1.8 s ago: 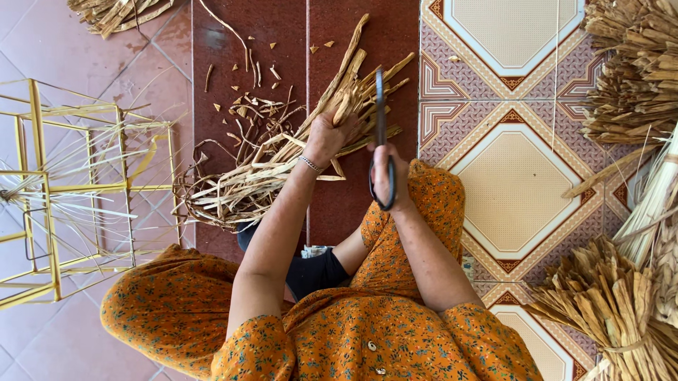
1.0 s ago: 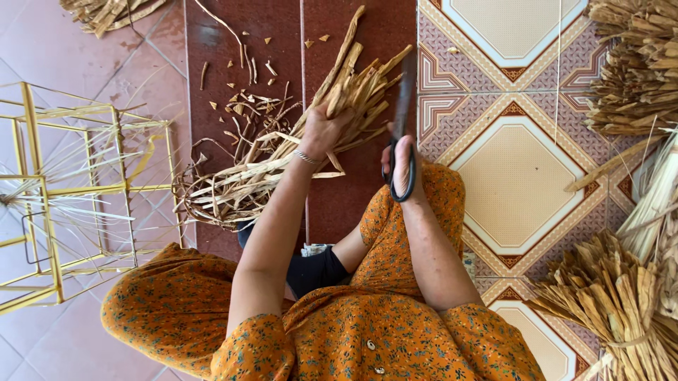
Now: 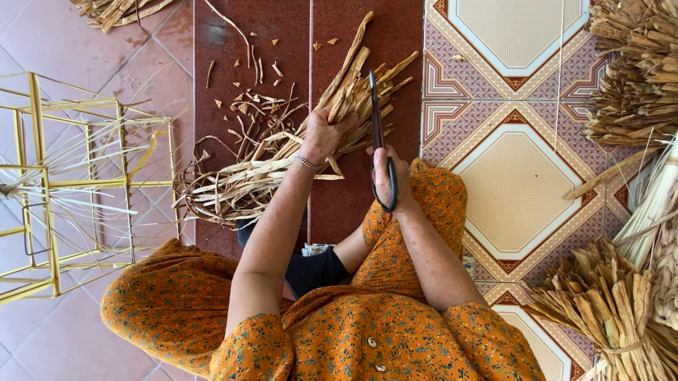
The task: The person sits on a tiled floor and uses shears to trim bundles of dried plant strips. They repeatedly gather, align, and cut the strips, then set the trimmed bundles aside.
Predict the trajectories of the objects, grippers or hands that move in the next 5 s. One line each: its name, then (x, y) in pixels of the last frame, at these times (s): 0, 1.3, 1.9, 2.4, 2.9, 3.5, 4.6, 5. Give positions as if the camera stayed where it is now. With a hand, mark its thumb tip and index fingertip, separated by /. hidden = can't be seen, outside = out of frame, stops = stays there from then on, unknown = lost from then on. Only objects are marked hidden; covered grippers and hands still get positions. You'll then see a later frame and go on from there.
black-handled metal shears: (379, 146) (372, 148) (392, 134) (423, 125) (398, 133) (382, 138) (357, 164) (357, 161)
bundle of dried plant strips: (300, 146) (296, 148) (303, 134) (301, 140) (302, 143) (298, 151) (186, 114) (217, 109)
left hand: (356, 118)/(356, 112) (347, 120)/(343, 116) (329, 111)/(329, 108) (343, 116)/(337, 121) (345, 123)/(337, 120) (343, 130)/(341, 125) (174, 67)/(174, 68) (234, 63)/(213, 49)
right hand: (380, 151)/(371, 151) (375, 155)/(373, 138) (400, 142)/(378, 141) (441, 124)/(404, 126) (404, 135)/(389, 128) (381, 144)/(374, 140) (344, 157)/(358, 178) (345, 158)/(358, 181)

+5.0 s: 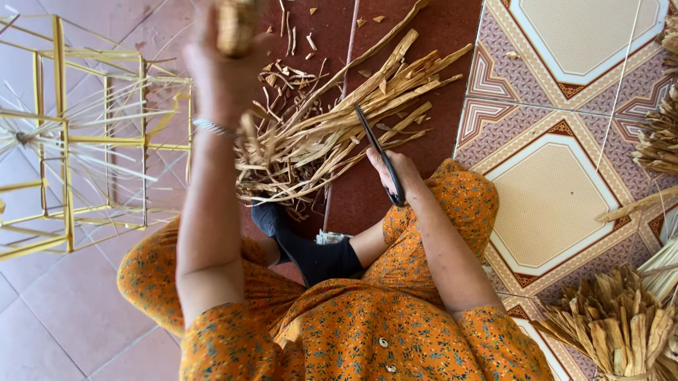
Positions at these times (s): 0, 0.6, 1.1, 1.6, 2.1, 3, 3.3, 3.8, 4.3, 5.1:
black-handled metal shears: (379, 153) (412, 137) (401, 123) (377, 142) (383, 137) (431, 122) (396, 129) (384, 134) (387, 132) (383, 147)
bundle of dried plant strips: (242, 90) (312, 87) (308, 129) (303, 144) (306, 146) (312, 130) (311, 131) (313, 141) (295, 133) (300, 128)
left hand: (262, 40)/(241, 24) (371, 44)/(369, 33) (342, 120)/(343, 118) (334, 134)/(336, 134) (325, 124)/(327, 124) (356, 106)/(354, 97) (325, 106)/(332, 103) (343, 118)/(345, 113) (311, 108)/(313, 95) (344, 105)/(339, 101)
right hand: (369, 150)/(378, 174) (425, 133)/(397, 140) (405, 142)/(394, 120) (375, 157)/(374, 138) (390, 145)/(370, 146) (433, 134)/(414, 126) (400, 141)/(393, 122) (383, 145)/(379, 132) (393, 140)/(374, 149) (388, 140)/(375, 160)

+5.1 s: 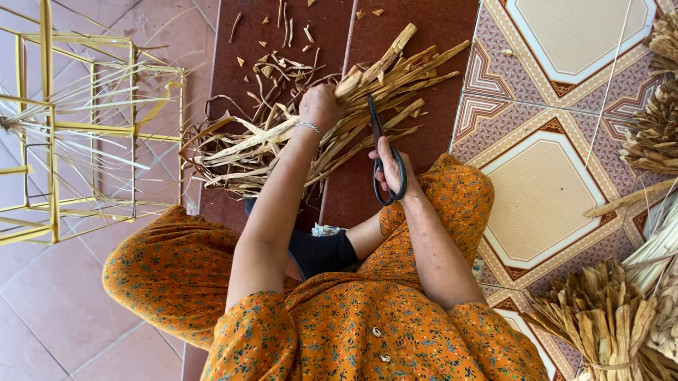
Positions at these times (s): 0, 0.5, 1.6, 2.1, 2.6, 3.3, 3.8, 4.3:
black-handled metal shears: (380, 146) (397, 135) (378, 101) (330, 132) (315, 162) (319, 161) (364, 118) (387, 125)
bundle of dried plant strips: (297, 125) (306, 124) (307, 161) (279, 161) (268, 161) (271, 160) (231, 150) hidden
left hand: (342, 103)/(337, 98) (339, 107)/(328, 97) (322, 170)/(321, 155) (288, 139)/(288, 131) (277, 141)/(276, 136) (282, 142)/(281, 141) (236, 118)/(239, 119) unknown
right hand: (385, 139)/(372, 159) (413, 135)/(381, 140) (346, 127)/(357, 97) (306, 168)/(313, 140) (316, 182)/(310, 157) (319, 179)/(315, 161) (348, 134)/(365, 127) (376, 151)/(392, 131)

